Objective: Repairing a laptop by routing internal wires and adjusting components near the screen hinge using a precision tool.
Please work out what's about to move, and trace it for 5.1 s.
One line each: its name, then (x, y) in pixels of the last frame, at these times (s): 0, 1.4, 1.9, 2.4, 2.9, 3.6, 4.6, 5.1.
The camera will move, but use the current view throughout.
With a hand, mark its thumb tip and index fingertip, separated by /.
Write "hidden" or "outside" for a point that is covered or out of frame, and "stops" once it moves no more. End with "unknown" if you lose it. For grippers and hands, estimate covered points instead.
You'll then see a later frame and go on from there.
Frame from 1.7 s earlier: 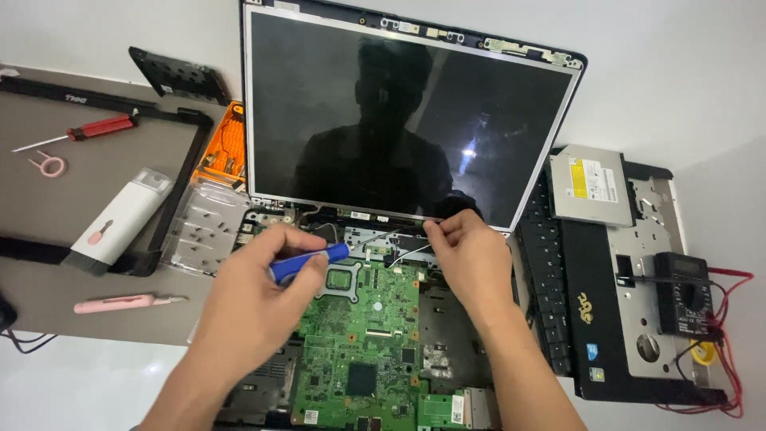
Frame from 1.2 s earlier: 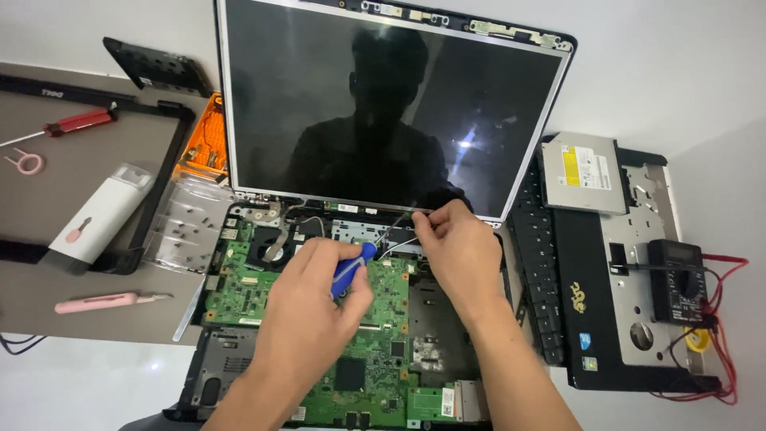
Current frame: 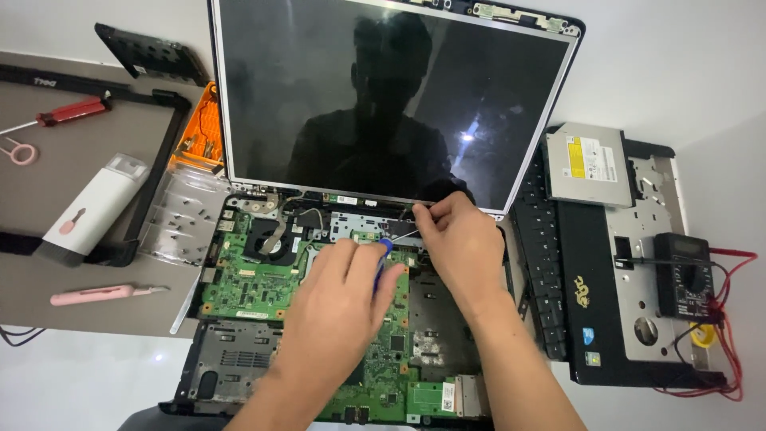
blue-handled precision screwdriver: (384, 249) (425, 259) (434, 251) (445, 256) (433, 261) (435, 262) (418, 273) (427, 271)
left hand: (402, 272)/(381, 256) (413, 285)/(413, 241) (433, 356)/(428, 337) (455, 403)/(454, 388) (446, 389)/(432, 387) (435, 395)/(424, 394) (434, 291)/(429, 330) (443, 296)/(448, 323)
right hand: (419, 207)/(433, 220) (421, 297)/(446, 282) (436, 279)/(472, 274) (449, 273)/(484, 275) (435, 273)/(463, 281) (429, 283)/(456, 285) (427, 349)/(450, 329) (459, 321)/(448, 344)

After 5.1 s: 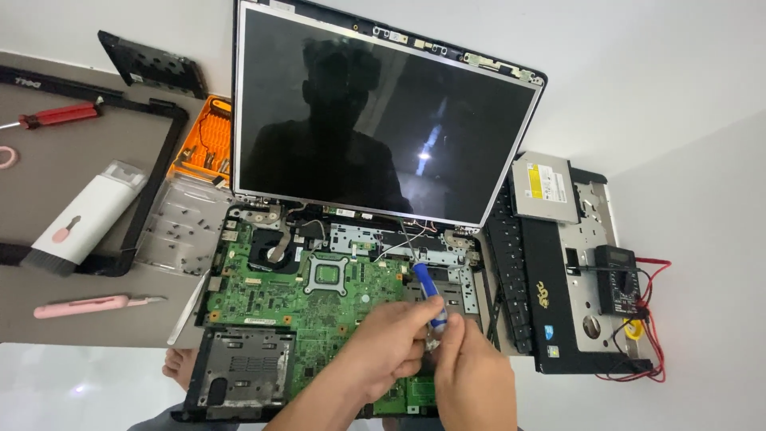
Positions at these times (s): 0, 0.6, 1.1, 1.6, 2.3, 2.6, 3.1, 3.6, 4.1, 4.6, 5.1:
left hand: (443, 300)/(448, 323) (441, 295)/(445, 317) (441, 292)/(446, 317) (440, 295)/(446, 318) (441, 290)/(442, 316) (441, 290)/(437, 319) (436, 288)/(439, 319) (439, 291)/(430, 322) stops
right hand: (454, 323)/(442, 344) (448, 323)/(438, 356) (441, 321)/(442, 347) (445, 315)/(432, 357) (429, 331)/(442, 341) (420, 329)/(443, 332) (437, 321)/(439, 347) (449, 303)/(427, 372) (452, 305)/(427, 352) (442, 310)/(431, 345) (455, 306)/(420, 353)

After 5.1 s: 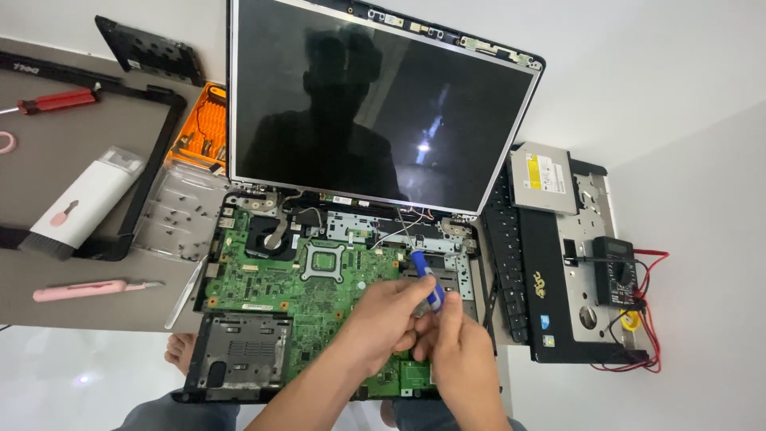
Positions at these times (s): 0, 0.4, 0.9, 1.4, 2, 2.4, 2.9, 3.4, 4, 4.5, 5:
left hand: (435, 282)/(434, 312) (434, 276)/(442, 299) (434, 274)/(426, 306) (438, 278)/(437, 304) (433, 281)/(440, 305) (426, 279)/(432, 298) (433, 279)/(435, 301) (431, 277)/(435, 305) (426, 278)/(431, 307) (429, 276)/(435, 304) (417, 272)/(436, 296)
right hand: (453, 295)/(418, 341) (430, 303)/(426, 343) (438, 303)/(437, 341) (427, 312)/(439, 322) (465, 278)/(430, 320) (444, 296)/(443, 327) (436, 301)/(433, 322) (450, 292)/(423, 331) (435, 302)/(428, 347) (440, 295)/(426, 317) (432, 298)/(417, 330)

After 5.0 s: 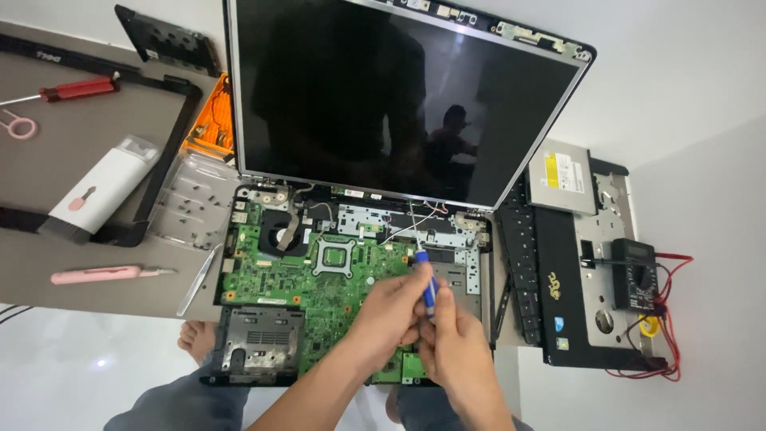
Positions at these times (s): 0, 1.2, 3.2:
blue-handled precision screwdriver: (424, 263) (438, 273) (193, 196)
left hand: (428, 266)/(447, 292) (432, 254)/(418, 263) (205, 211)/(180, 219)
right hand: (443, 294)/(426, 326) (410, 271)/(417, 271) (491, 237)/(498, 275)

